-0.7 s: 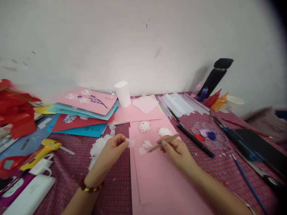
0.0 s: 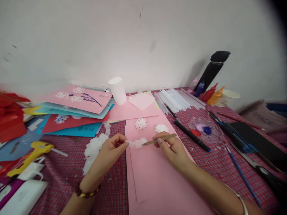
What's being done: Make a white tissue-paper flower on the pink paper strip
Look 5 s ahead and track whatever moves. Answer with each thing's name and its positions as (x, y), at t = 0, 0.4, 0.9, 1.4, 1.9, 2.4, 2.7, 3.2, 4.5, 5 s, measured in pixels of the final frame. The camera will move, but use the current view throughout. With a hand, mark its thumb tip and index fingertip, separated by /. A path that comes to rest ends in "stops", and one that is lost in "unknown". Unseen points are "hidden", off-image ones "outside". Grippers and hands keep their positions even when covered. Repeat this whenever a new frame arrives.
wooden craft stick: (159, 139) (153, 137) (159, 135) (151, 145) (155, 141) (154, 138) (162, 137) (152, 145) (159, 136) (158, 137)
small white tissue square: (131, 144) (133, 145) (124, 141) (124, 142) (136, 151) (140, 145) (142, 143) (142, 142) hidden hidden
left hand: (128, 141)/(126, 144) (130, 144)/(129, 148) (121, 142)/(121, 148) (123, 142)/(120, 145) (135, 148)/(136, 150) (135, 145)/(139, 144) (138, 143)/(140, 142) (141, 143)/(142, 142) unknown
right hand: (158, 139)/(153, 142) (153, 139)/(147, 138) (159, 135)/(154, 136) (150, 145)/(145, 145) (154, 140)/(149, 142) (154, 138)/(150, 142) (159, 139)/(154, 140) (150, 145)/(146, 145) (161, 131)/(158, 135) (159, 131)/(156, 136)

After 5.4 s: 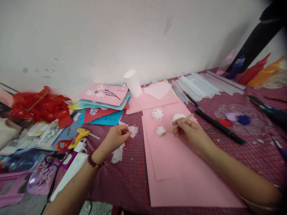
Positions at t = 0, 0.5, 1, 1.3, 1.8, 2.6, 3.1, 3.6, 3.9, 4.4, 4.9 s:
wooden craft stick: (178, 125) (180, 122) (188, 123) (194, 121) (195, 122) (184, 123) (180, 125) (183, 123) (180, 123) (184, 123) (179, 126)
small white tissue square: (131, 129) (149, 131) (170, 134) (170, 134) (169, 130) (150, 124) (152, 125) (161, 131) (162, 133) stops
right hand: (176, 120)/(174, 124) (181, 118)/(179, 120) (187, 119)/(185, 123) (193, 118)/(189, 122) (193, 119)/(190, 123) (182, 120)/(179, 124) (178, 123)/(174, 125) (181, 122)/(178, 123) (178, 123)/(175, 124) (183, 122)/(180, 123) (179, 124)/(174, 126)

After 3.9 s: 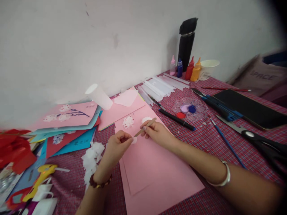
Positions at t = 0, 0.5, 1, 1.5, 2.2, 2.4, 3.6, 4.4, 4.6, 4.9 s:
wooden craft stick: (145, 127) (149, 127) (146, 129) (151, 125) (147, 131) (144, 132) (143, 131) (143, 131) (145, 129) (143, 138)
small white tissue square: hidden hidden hidden hidden (99, 158) (113, 143) (129, 147) (132, 146) stops
left hand: (133, 139)/(131, 141) (133, 138)/(132, 140) (129, 132)/(129, 128) (112, 135)/(113, 136) (102, 157)/(102, 160) (110, 145)/(110, 149) (125, 148)/(128, 151) (128, 145)/(129, 147) (128, 144)/(129, 145) (127, 146)/(127, 148)
right hand: (144, 127)/(142, 129) (148, 125)/(146, 127) (145, 128)/(142, 131) (152, 122)/(150, 125) (144, 129)/(144, 132) (142, 129)/(142, 132) (142, 129)/(139, 131) (142, 129)/(140, 131) (145, 127)/(143, 129) (141, 137)/(139, 140)

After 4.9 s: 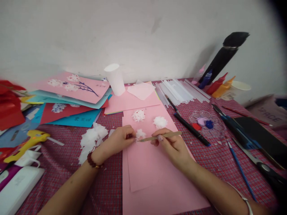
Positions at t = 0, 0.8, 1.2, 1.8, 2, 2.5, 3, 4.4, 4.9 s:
wooden craft stick: (161, 137) (156, 132) (157, 131) (156, 142) (157, 145) (146, 146) (143, 147) (155, 132) (158, 131)
left hand: (133, 139)/(133, 141) (130, 140)/(132, 142) (134, 136)/(134, 138) (135, 135)/(136, 136) (136, 135)/(136, 137) (136, 134)/(135, 133) (130, 133)/(133, 134) (109, 135)/(109, 138) (109, 140)/(108, 140)
right hand: (160, 135)/(155, 138) (156, 131)/(151, 131) (157, 131)/(152, 130) (155, 143)/(148, 143) (154, 145)/(147, 147) (148, 146)/(143, 149) (151, 151)/(144, 153) (154, 131)/(150, 131) (157, 129)/(153, 129)

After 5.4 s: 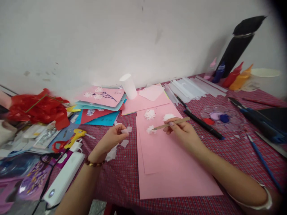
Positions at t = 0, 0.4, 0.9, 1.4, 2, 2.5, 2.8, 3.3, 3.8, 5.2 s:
wooden craft stick: (170, 124) (173, 124) (170, 127) (167, 128) (162, 127) (172, 123) (171, 128) (165, 131) (173, 124) (171, 125)
small white tissue square: (124, 131) (145, 130) (147, 133) (144, 130) (143, 134) (150, 133) (151, 133) hidden hidden hidden
left hand: (130, 135)/(127, 135) (146, 128)/(145, 129) (147, 129)/(147, 132) (142, 128)/(141, 129) (143, 130)/(144, 132) (151, 130)/(150, 131) (151, 129)/(151, 130) (146, 120)/(145, 122) (126, 132)/(128, 132) (125, 128)/(127, 130)
right hand: (169, 122)/(165, 124) (171, 123)/(167, 125) (168, 128)/(165, 134) (166, 129)/(161, 132) (162, 128)/(158, 132) (170, 122)/(166, 123) (168, 128)/(164, 129) (162, 131)/(157, 131) (171, 123)/(167, 125) (168, 125)/(164, 126)

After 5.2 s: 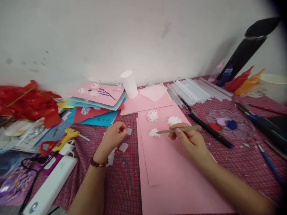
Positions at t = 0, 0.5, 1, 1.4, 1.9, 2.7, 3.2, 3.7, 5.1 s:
wooden craft stick: (178, 130) (176, 132) (176, 130) (176, 131) (172, 132) (174, 134) (167, 137) (180, 129) (173, 132)
small white tissue square: (129, 131) (129, 128) (140, 136) (142, 137) (147, 134) (154, 132) hidden hidden hidden
left hand: (124, 130)/(126, 132) (127, 132)/(128, 136) (137, 138)/(138, 137) (140, 138)/(140, 139) (143, 135)/(145, 136) (151, 135)/(151, 133) (151, 131)/(151, 130) (129, 127)/(128, 127) (144, 130)/(141, 133)
right hand: (175, 130)/(170, 130) (173, 131)/(168, 133) (175, 129)/(170, 130) (174, 130)/(170, 130) (170, 132)/(165, 132) (172, 133)/(166, 135) (166, 138)/(160, 139) (179, 130)/(173, 130) (172, 131)/(167, 132)

